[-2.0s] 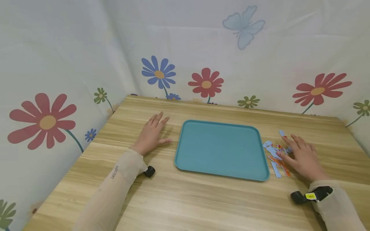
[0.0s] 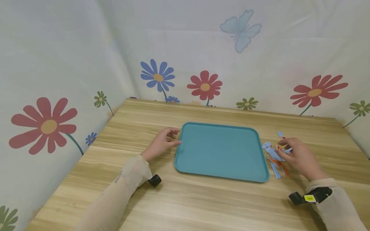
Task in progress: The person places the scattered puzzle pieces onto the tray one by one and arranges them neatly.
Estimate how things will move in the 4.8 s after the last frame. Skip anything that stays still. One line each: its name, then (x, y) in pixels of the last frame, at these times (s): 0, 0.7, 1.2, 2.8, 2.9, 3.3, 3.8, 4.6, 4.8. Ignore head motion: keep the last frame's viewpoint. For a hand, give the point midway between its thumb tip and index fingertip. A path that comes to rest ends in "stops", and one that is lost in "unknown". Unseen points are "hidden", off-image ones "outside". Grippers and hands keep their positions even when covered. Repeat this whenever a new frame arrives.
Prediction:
short orange puzzle piece: (286, 171) (286, 171) (286, 171) (288, 170) (288, 170) (289, 170) (291, 166) (287, 150) (282, 145)
right hand: (271, 147) (272, 153) (276, 158) (279, 169) (280, 169) (281, 169) (282, 167) (278, 151) (274, 147)

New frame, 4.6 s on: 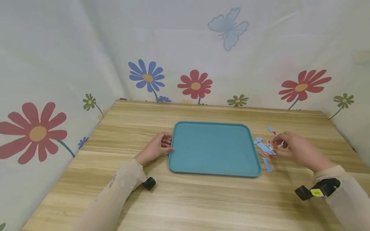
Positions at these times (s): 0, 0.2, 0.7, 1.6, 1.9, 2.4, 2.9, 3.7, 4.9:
short orange puzzle piece: (275, 146) (271, 141) (256, 135) (227, 134) (218, 136) (210, 137) (202, 140) (199, 141) (199, 142)
right hand: (268, 147) (264, 143) (249, 136) (222, 135) (214, 138) (204, 139) (197, 141) (194, 142) (200, 137)

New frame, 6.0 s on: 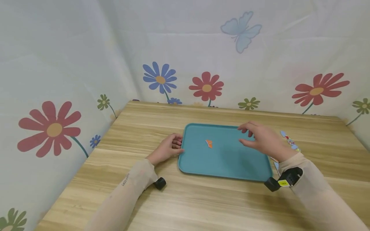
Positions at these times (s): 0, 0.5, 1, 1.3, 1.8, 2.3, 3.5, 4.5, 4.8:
right hand: (234, 136) (243, 138) (254, 145) (260, 149) (268, 156) (270, 162) (273, 168) stops

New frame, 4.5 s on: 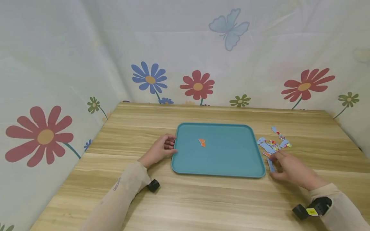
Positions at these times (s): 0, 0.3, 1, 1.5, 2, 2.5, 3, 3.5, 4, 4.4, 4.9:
light blue puzzle strip: (271, 166) (271, 166) (269, 166) (270, 166) (271, 165) (271, 159) (267, 150) (255, 142) (244, 138) (234, 137) (225, 138)
right hand: (264, 166) (264, 166) (262, 166) (262, 166) (263, 165) (264, 160) (260, 151) (249, 142) (238, 139) (228, 138) (220, 138)

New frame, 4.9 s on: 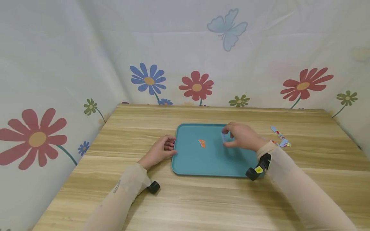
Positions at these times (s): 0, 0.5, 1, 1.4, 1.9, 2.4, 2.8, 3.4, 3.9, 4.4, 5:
light blue puzzle strip: (224, 138) (216, 140) (212, 143) stops
right hand: (219, 138) (211, 141) (207, 142) (205, 143) (204, 144) (204, 143) (206, 139) (212, 137) (220, 134) (229, 133) (240, 135)

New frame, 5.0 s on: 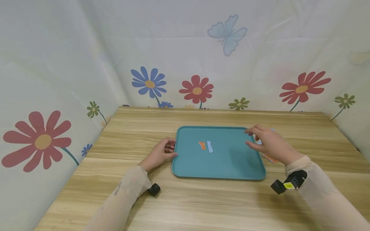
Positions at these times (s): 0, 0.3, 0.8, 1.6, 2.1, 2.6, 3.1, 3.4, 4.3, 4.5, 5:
long orange puzzle strip: (270, 158) (270, 158) (270, 158) (270, 158) (269, 158) (269, 158) (269, 160) (270, 160) (272, 153) (271, 150) (258, 143)
right hand: (240, 138) (245, 141) (253, 146) (259, 153) (263, 157) (264, 159) (265, 160) (267, 160) (268, 154) (266, 151) (254, 144)

